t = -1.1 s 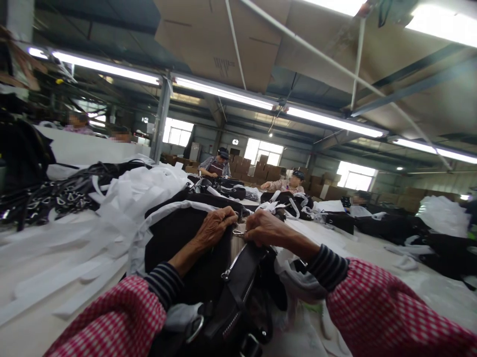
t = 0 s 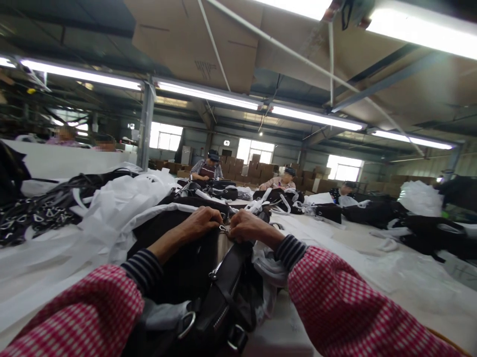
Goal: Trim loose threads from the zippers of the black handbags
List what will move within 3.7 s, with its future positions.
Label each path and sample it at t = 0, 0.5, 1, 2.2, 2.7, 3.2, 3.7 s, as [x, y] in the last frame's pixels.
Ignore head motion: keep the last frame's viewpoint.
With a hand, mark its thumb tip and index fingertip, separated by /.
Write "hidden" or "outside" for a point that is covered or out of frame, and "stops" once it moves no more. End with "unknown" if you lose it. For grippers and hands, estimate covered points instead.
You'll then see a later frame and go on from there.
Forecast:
metal clasp with black pull tab: [225, 230] [230, 220] [230, 223] [231, 224] [232, 226] [230, 227] hidden
left hand: [220, 225]/[223, 227] [236, 202]/[227, 206] [233, 217]/[229, 219] [229, 215]/[225, 218] stops
right hand: [232, 237]/[236, 238] [238, 227]/[236, 228] [255, 213]/[259, 216] [228, 213]/[231, 216] [227, 216]/[231, 217] [226, 217]/[232, 219] [255, 220]/[253, 217]

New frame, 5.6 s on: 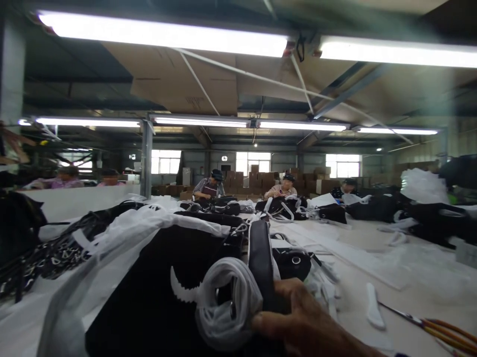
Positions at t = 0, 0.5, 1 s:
black handbag with white-wrapped straps: [257, 273] [224, 179] [222, 209]
black handbag with white-wrapped straps: [164, 288] [164, 288] [216, 289]
right hand: [253, 332]/[258, 328] [239, 199]/[241, 195] [225, 251]/[218, 243]

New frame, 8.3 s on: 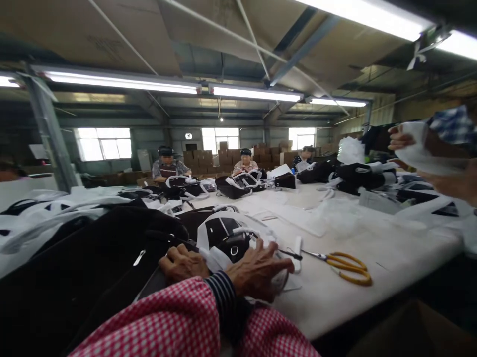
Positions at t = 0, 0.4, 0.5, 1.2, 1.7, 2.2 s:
black handbag with white-wrapped straps: [127, 263] [142, 278] [134, 293] [130, 294] [92, 304] [41, 268]
left hand: [271, 299]/[291, 271] [225, 261]/[239, 233] [179, 258]/[191, 238] [138, 258]/[145, 250] outside outside
right hand: [162, 275]/[156, 277] [173, 278]/[158, 278] [175, 273]/[161, 266] [190, 255]/[190, 247] [189, 272]/[180, 253] [162, 210]/[155, 210]

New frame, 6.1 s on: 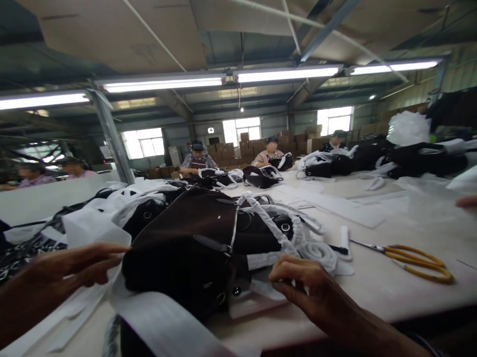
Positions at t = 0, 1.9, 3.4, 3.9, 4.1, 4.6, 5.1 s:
black handbag with white-wrapped straps: [198, 243] [193, 255] [208, 259] [207, 257] [206, 259] [211, 260] [210, 267]
left hand: [119, 264]/[130, 247] [166, 212]/[165, 212] unknown
right hand: [273, 283]/[275, 293] [240, 211]/[241, 211] [246, 264]/[246, 268] [241, 233]/[231, 227] [233, 232]/[224, 232] [245, 217]/[253, 225] [251, 225]/[245, 230]

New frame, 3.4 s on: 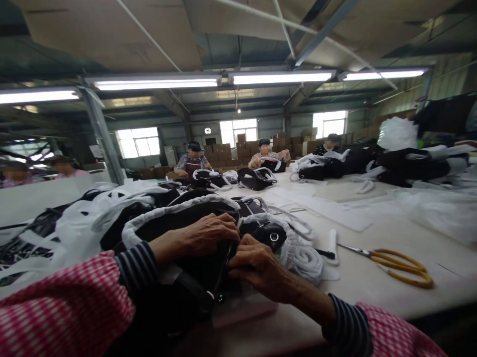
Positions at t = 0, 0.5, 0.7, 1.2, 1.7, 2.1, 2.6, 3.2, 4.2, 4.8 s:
black handbag with white-wrapped straps: [190, 268] [190, 266] [189, 268] [193, 269] [193, 276] [189, 276] [195, 269] [204, 251] [192, 262] [192, 267]
right hand: [229, 273]/[229, 277] [227, 239]/[218, 233] [220, 239]/[210, 238] [231, 223]/[240, 232] [239, 231]/[233, 235] [221, 225]/[220, 222] [215, 232]/[217, 228] [217, 233]/[220, 233] [268, 248]/[255, 250] [271, 259]/[264, 254]

